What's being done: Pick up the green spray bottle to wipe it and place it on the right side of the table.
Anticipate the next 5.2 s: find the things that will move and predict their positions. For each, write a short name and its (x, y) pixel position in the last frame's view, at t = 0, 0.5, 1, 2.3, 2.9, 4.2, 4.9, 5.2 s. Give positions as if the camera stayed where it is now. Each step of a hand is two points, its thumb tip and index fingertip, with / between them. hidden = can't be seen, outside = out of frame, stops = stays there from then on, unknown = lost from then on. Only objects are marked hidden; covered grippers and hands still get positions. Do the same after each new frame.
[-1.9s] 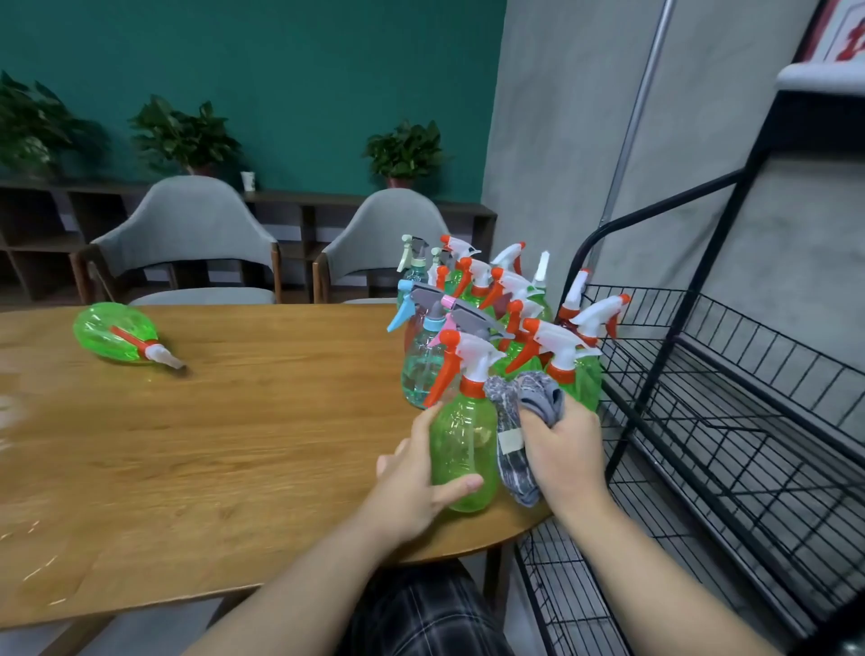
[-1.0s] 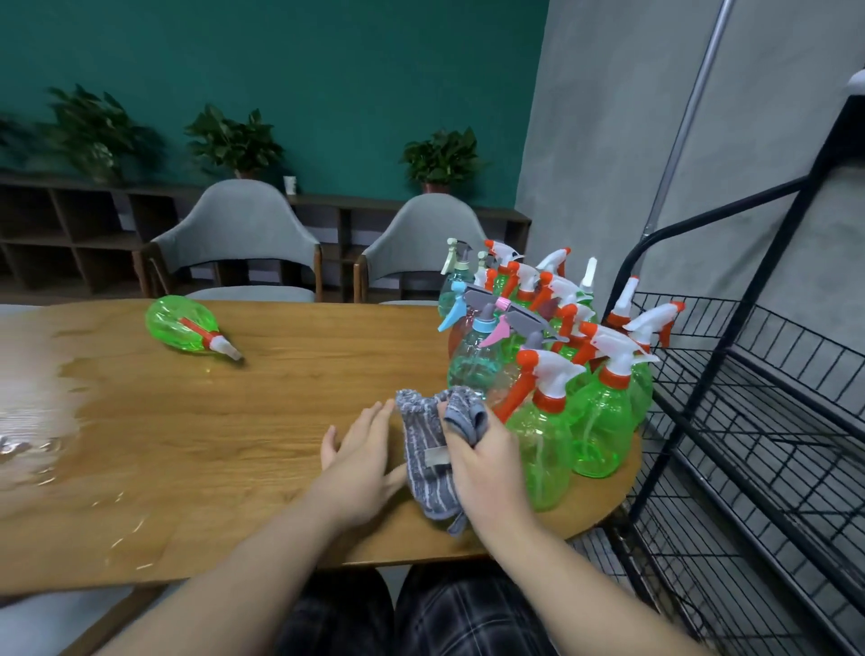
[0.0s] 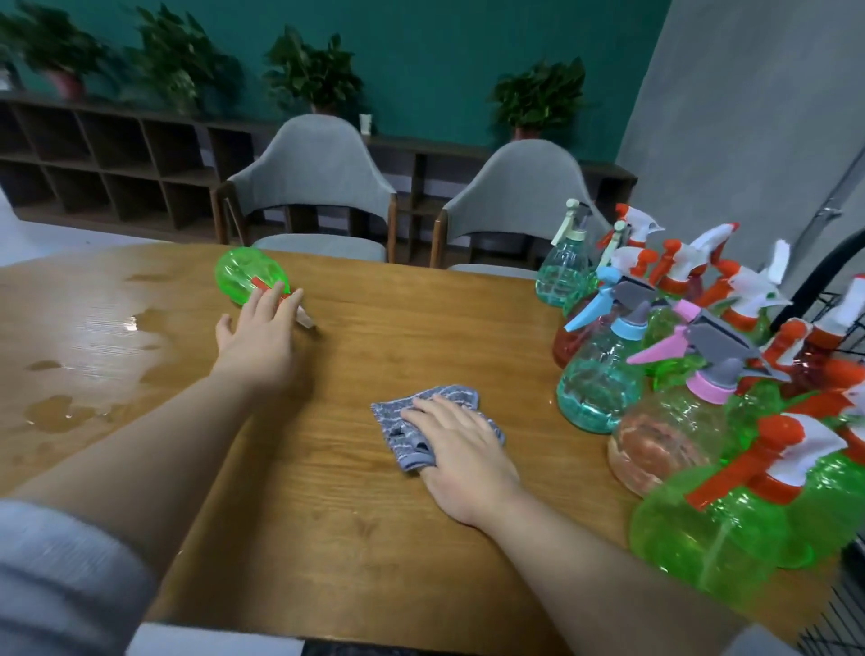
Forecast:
grey striped cloth: (422, 422) (421, 419) (427, 419) (454, 470) (558, 420) (524, 419) (433, 417) (448, 464)
green spray bottle with white and orange trigger: (253, 277) (250, 277) (238, 305) (447, 365) (437, 421) (421, 427) (417, 454) (418, 425)
left hand: (283, 341)/(295, 285) (279, 316)/(297, 295) (272, 263)/(274, 254) (444, 407)/(392, 351) (468, 456)/(421, 397) (411, 421)/(418, 413) (377, 420)/(436, 406) (380, 416)/(441, 411)
right hand: (427, 451)/(397, 393) (425, 445)/(397, 388) (433, 444)/(400, 391) (510, 384)/(433, 384) (558, 396)/(530, 401) (554, 383)/(522, 376) (439, 444)/(401, 400) (458, 521)/(405, 481)

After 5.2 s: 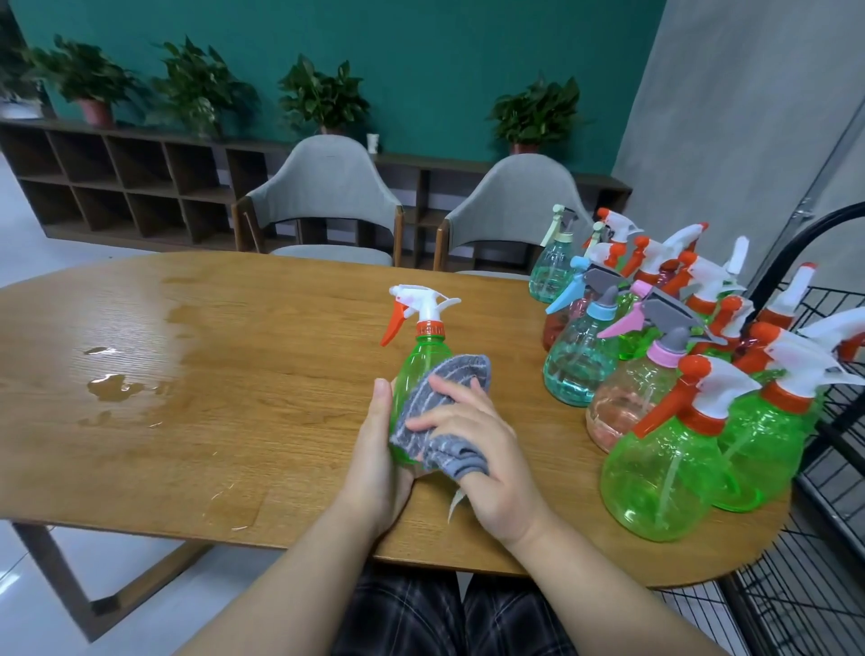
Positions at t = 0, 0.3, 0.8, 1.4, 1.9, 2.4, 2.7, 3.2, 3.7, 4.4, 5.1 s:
grey striped cloth: (443, 413) (512, 419) (446, 355) (443, 409) (476, 326) (443, 391) (467, 441) (470, 346) (438, 399) (446, 351) (444, 419)
green spray bottle with white and orange trigger: (419, 385) (418, 389) (425, 395) (418, 375) (440, 398) (428, 391) (423, 390) (435, 396) (420, 381) (432, 394) (402, 389)
left hand: (387, 377)/(439, 380) (406, 380)/(426, 382) (398, 386)/(433, 376) (375, 374)/(435, 384) (425, 391)/(442, 390) (386, 387)/(437, 382) (411, 377)/(423, 387) (411, 392)/(440, 385) (394, 382)/(442, 381) (398, 386)/(428, 373) (403, 378)/(423, 384)
right hand: (451, 456)/(408, 426) (534, 379)/(503, 381) (438, 371)/(438, 311) (437, 447)/(405, 416) (445, 329)/(429, 328) (443, 428)/(403, 397) (475, 439)/(452, 456) (451, 354)/(451, 306) (432, 436)/(401, 413) (437, 359)/(423, 330) (447, 419)/(423, 419)

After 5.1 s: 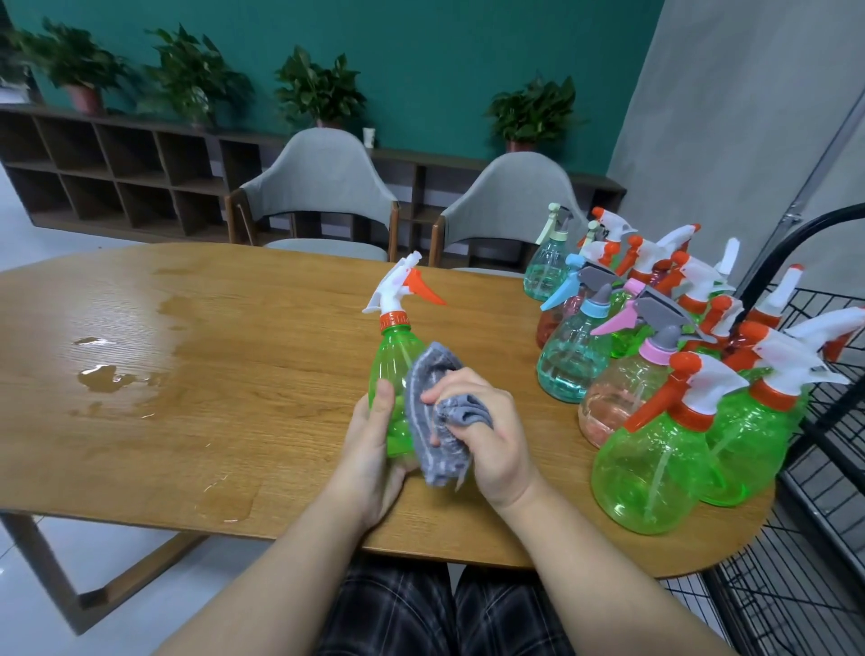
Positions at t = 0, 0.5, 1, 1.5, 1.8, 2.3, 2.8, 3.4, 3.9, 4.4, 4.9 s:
grey striped cloth: (439, 413) (460, 343) (434, 393) (505, 350) (444, 348) (442, 408) (504, 346) (427, 381) (412, 407) (478, 368) (498, 413)
green spray bottle with white and orange trigger: (397, 383) (428, 387) (418, 377) (433, 387) (421, 392) (416, 373) (427, 384) (408, 390) (391, 359) (424, 391) (409, 383)
left hand: (399, 371)/(418, 378) (394, 379)/(424, 371) (370, 377)/(434, 378) (412, 382)/(433, 385) (397, 380)/(429, 371) (399, 365)/(422, 379) (396, 377)/(416, 377) (383, 377)/(430, 375) (365, 374)/(432, 378) (434, 394)/(434, 380) (438, 402)/(415, 375)
right hand: (442, 413)/(418, 413) (442, 346)/(421, 336) (433, 429)/(399, 414) (509, 328)/(485, 323) (434, 359)/(426, 311) (445, 439)/(413, 420) (513, 309)/(487, 305) (427, 420)/(391, 395) (397, 459)/(369, 396) (469, 367)/(454, 391) (497, 395)/(478, 379)

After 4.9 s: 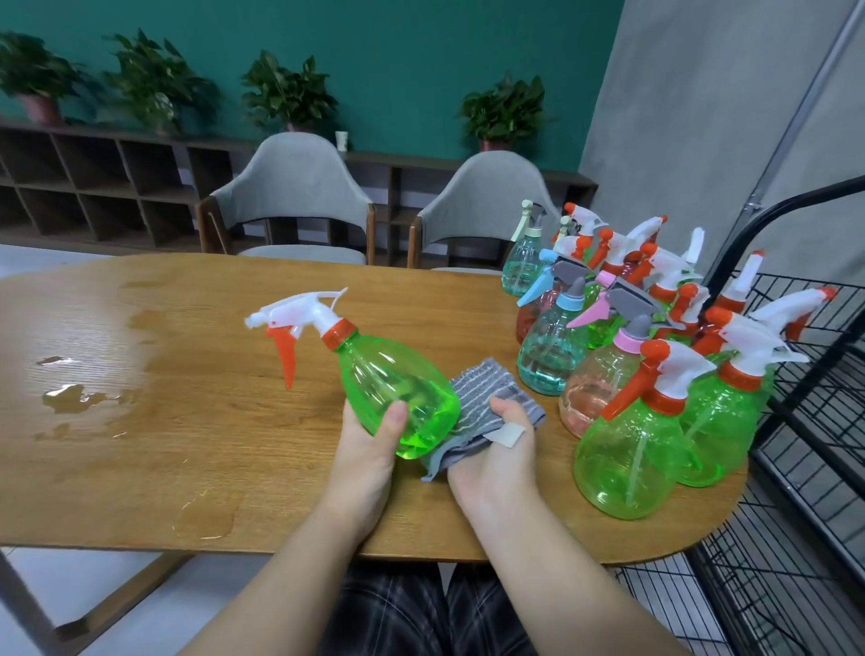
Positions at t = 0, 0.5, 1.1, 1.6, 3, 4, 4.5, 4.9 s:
grey striped cloth: (480, 410) (456, 433) (467, 453) (485, 292) (453, 241) (441, 316) (434, 357) (390, 399)
green spray bottle with white and orange trigger: (389, 385) (399, 389) (390, 384) (404, 394) (435, 420) hidden hidden (520, 398)
left hand: (418, 402)/(396, 377) (442, 426)/(403, 380) (442, 421)/(390, 375) (431, 414)/(414, 375) (450, 439)/(427, 384) unknown
right hand: (478, 392)/(459, 377) (479, 381)/(416, 387) (502, 386)/(452, 409) (461, 296)/(460, 270) (443, 237)/(444, 273) unknown

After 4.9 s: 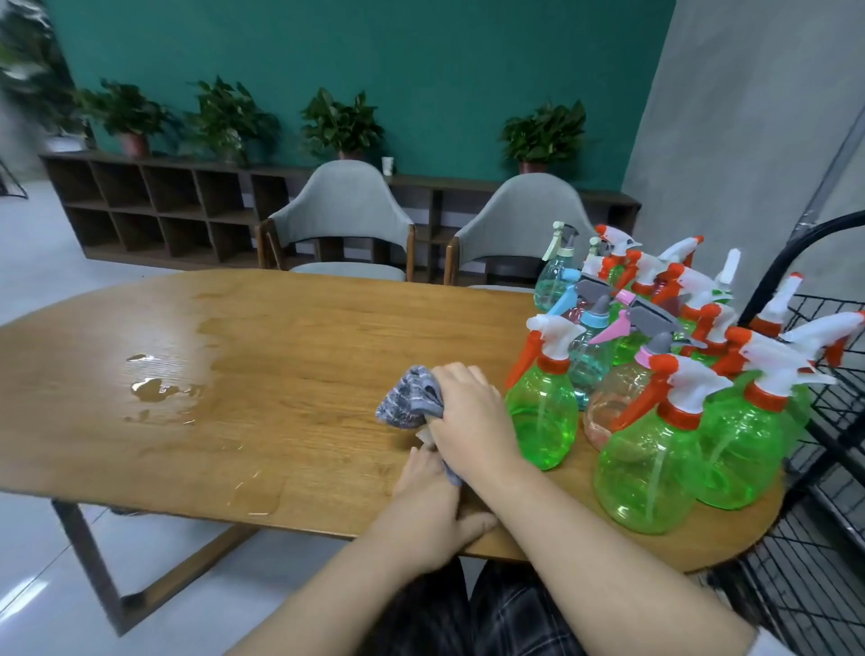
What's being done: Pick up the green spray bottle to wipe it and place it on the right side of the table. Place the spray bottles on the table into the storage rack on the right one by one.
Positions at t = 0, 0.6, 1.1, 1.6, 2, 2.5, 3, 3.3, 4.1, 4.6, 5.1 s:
green spray bottle with white and orange trigger: (650, 459) (650, 459) (650, 459) (650, 459) (650, 459) (650, 459) (650, 459) (647, 463) (856, 188) outside outside
grey striped cloth: (411, 399) (328, 455) (243, 476) (243, 461) (251, 426) (210, 443) (210, 443) (210, 443) hidden hidden hidden
green spray bottle with white and orange trigger: (542, 408) (542, 408) (542, 408) (542, 408) (542, 408) (542, 408) (542, 408) (540, 416) (746, 238) (845, 165) outside
right hand: (433, 414)/(424, 393) (324, 462)/(327, 484) (226, 515)/(233, 486) (209, 531)/(216, 473) (231, 470)/(238, 440) (412, 359)/(397, 346) (578, 358)/(604, 292) (643, 415)/(633, 365) outside outside outside

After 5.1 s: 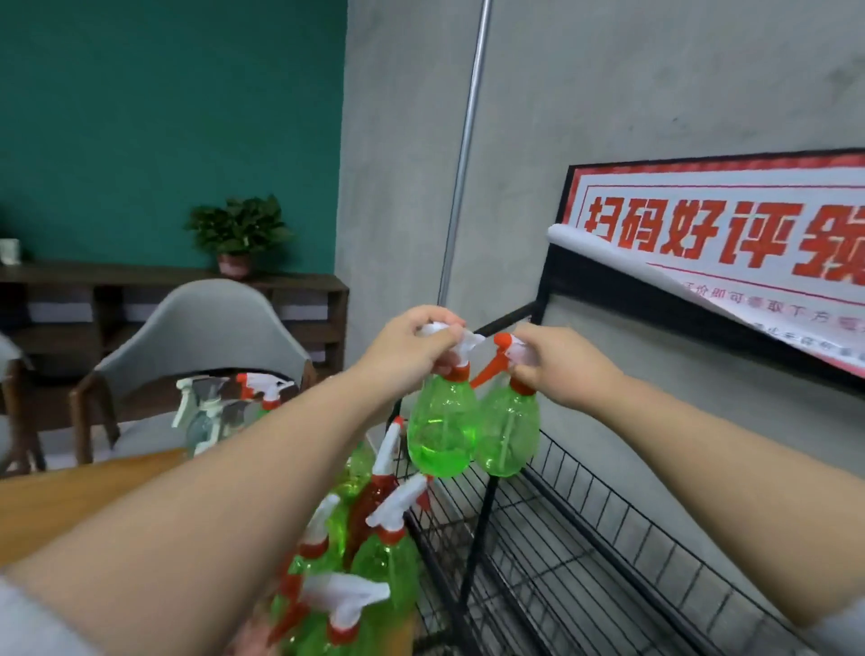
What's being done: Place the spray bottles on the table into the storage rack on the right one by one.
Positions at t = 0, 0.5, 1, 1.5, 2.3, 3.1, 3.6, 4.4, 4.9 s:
green spray bottle with white and orange trigger: (508, 422) (578, 463) (538, 479) (534, 476) (541, 461) (541, 461) (541, 461) (541, 461) hidden
green spray bottle with white and orange trigger: (443, 417) (510, 432) (504, 433) stops
green spray bottle with white and orange trigger: (338, 633) (338, 633) (338, 633) (338, 633) (338, 633) (338, 633) outside (513, 511) (606, 514)
green spray bottle with white and orange trigger: (308, 568) (308, 568) (308, 568) (308, 568) (308, 568) (308, 568) (304, 615) (413, 459) (541, 460)
left hand: (455, 332)/(462, 331) (518, 375)/(524, 367) (519, 397)/(527, 389) (514, 402)/(525, 397) (407, 450)/(408, 450) (215, 509)/(224, 493) (304, 534)/(309, 508) (432, 316)/(426, 333) (546, 368)/(543, 378)
right hand: (505, 363)/(507, 360) (572, 418)/(581, 408) (550, 435)/(543, 435) (544, 424)/(537, 409) (415, 474)/(406, 441) (303, 522)/(269, 507) (278, 599)/(317, 566) (532, 426)/(535, 419) (620, 446)/(633, 439)

